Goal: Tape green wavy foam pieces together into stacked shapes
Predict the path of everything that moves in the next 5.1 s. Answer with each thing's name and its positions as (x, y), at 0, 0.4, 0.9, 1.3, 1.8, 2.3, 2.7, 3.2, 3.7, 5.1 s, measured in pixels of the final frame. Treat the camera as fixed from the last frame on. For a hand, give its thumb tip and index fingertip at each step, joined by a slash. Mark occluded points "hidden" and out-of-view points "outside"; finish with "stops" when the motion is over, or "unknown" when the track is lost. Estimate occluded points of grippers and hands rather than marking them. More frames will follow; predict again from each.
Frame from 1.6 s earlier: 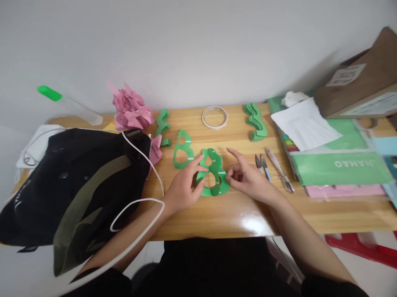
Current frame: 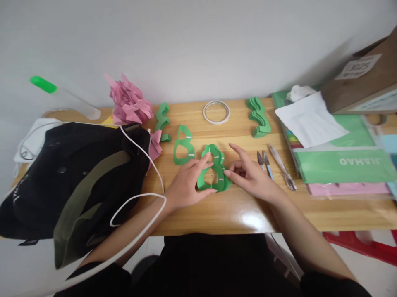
green wavy foam piece: (215, 167) (215, 166) (215, 166) (216, 164) (216, 163) (215, 161) (210, 162) (208, 160) (207, 159) (214, 156)
green wavy foam piece: (223, 169) (222, 168) (222, 168) (223, 167) (224, 166) (226, 159) (229, 156) (229, 156) (232, 155) (229, 158)
left hand: (215, 190)/(212, 150) (214, 192)/(212, 150) (213, 191)/(213, 151) (212, 189)/(212, 151) (211, 188)/(211, 151) (208, 184)/(209, 150) (209, 182)/(205, 148) (204, 174)/(196, 143) (200, 171)/(190, 142) (205, 176)/(205, 147)
right hand: (225, 172)/(226, 145) (224, 175)/(228, 144) (225, 174)/(227, 144) (227, 173)/(228, 145) (226, 171)/(229, 144) (228, 161)/(236, 136) (233, 157)/(242, 134) (234, 160)/(243, 135) (236, 159)/(246, 133) (234, 163)/(242, 138)

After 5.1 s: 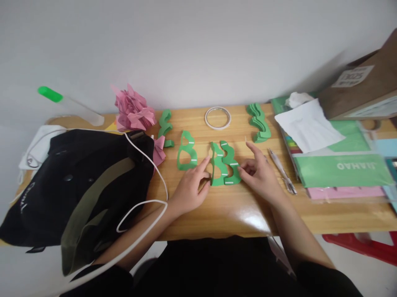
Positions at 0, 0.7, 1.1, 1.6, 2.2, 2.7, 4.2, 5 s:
green wavy foam piece: (217, 163) (217, 168) (217, 168) (217, 169) (218, 171) (219, 173) (226, 181) (226, 181)
green wavy foam piece: (231, 163) (230, 165) (235, 165) (230, 169) (228, 170) (227, 171) (232, 172) (202, 209)
left hand: (208, 182)/(209, 155) (216, 182)/(207, 150) (218, 190)/(209, 150) (218, 193)/(210, 150) unknown
right hand: (236, 168)/(243, 144) (235, 171)/(241, 146) (238, 170)/(245, 144) (239, 171)/(241, 145) (233, 174)/(236, 148) (233, 176)/(235, 149) (240, 175)/(243, 144) (211, 211)/(215, 172)

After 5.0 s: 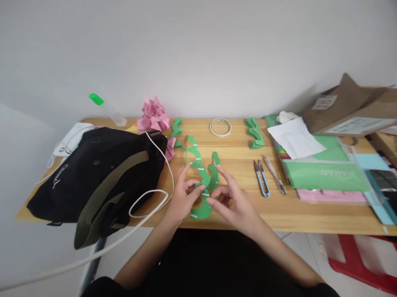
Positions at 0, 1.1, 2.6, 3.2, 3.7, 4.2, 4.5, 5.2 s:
green wavy foam piece: (204, 195) (212, 179) (214, 184) stops
small white tape strip: hidden hidden hidden hidden (226, 151) (218, 160) stops
left hand: (206, 185)/(189, 163) (212, 174)/(219, 163) (218, 196)/(222, 171) (218, 197)/(224, 175) stops
right hand: (212, 195)/(216, 164) (229, 178)/(234, 156) (226, 182)/(230, 155) (225, 181)/(231, 154) (231, 162)/(230, 155) (219, 159)/(222, 164) (220, 160)/(222, 164) (221, 162)/(221, 166)

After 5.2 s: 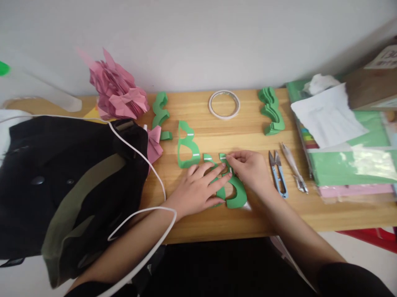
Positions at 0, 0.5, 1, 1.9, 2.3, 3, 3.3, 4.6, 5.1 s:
small white tape strip: (231, 170) hidden hidden (233, 167) (237, 172) (249, 172) (234, 182) stops
left hand: (224, 200)/(230, 175) (223, 199)/(229, 174) (222, 199)/(228, 173) (222, 198)/(231, 171) (222, 198)/(234, 175) (222, 198)/(225, 170) (222, 198)/(224, 169) (215, 193)/(223, 179) (215, 194)/(223, 181)
right hand: (226, 157)/(226, 162) (221, 157)/(226, 163) (220, 157)/(231, 165) (234, 166)/(242, 175) (239, 173)/(235, 166) (249, 174)/(250, 175) (232, 184)/(238, 186) (234, 184)/(240, 191) (234, 184)/(239, 191)

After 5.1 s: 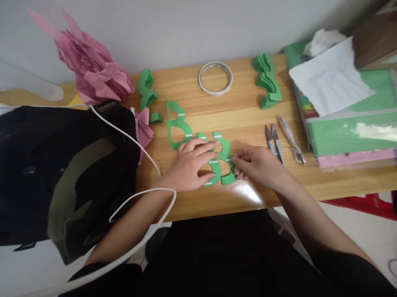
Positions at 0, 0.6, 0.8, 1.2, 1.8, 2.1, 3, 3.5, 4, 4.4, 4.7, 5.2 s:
white tape roll: (215, 78) (215, 78) (215, 78) (215, 78) (215, 78) (215, 78) (215, 78) (223, 75) (290, 178) (299, 210) (280, 194) (259, 219)
blue-handled thread snips: (273, 141) (273, 141) (273, 141) (273, 141) (273, 141) (273, 141) (273, 141) (276, 148) (281, 151) hidden hidden hidden
left hand: (211, 173)/(218, 160) (211, 173)/(218, 160) (211, 173)/(218, 160) (211, 173)/(218, 160) (210, 173)/(217, 159) (210, 172)/(217, 159) (217, 125)/(218, 120) (238, 84)/(232, 74) unknown
right hand: (230, 162)/(235, 168) (231, 161)/(234, 168) (229, 162)/(234, 169) (227, 161)/(234, 169) (226, 159)/(246, 169) (237, 159)/(255, 171) (275, 130)/(267, 133) (281, 160)/(278, 153) (284, 158)/(281, 159) (344, 190)/(313, 153) (304, 168)/(290, 166) unknown

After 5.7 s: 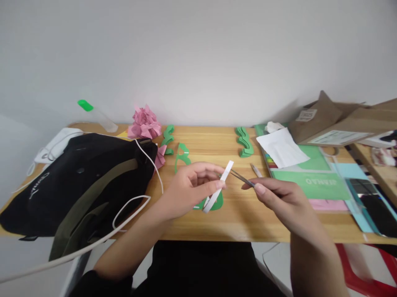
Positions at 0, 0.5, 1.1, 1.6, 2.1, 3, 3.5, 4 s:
white tape roll: (213, 196) (214, 195) (216, 196) (217, 191) (210, 152) (210, 142) stops
blue-handled thread snips: (246, 181) (244, 182) (246, 181) (249, 179) (264, 175) (252, 187) (252, 186) (251, 189)
small white tape strip: hidden hidden hidden hidden (217, 148) (231, 176) (201, 178) (205, 188)
left hand: (225, 184)/(227, 175) (228, 185)/(229, 176) (228, 185)/(230, 177) (227, 182)/(229, 175) (214, 153)/(218, 148) (229, 174)/(228, 177) (198, 179)/(200, 178) (202, 190)/(200, 192)
right hand: (250, 185)/(243, 192) (248, 185)/(243, 197) (249, 184)/(243, 196) (249, 181)/(243, 192) (258, 180)/(251, 180) (248, 192)/(242, 189) (250, 190)/(252, 185) (249, 200)/(253, 192)

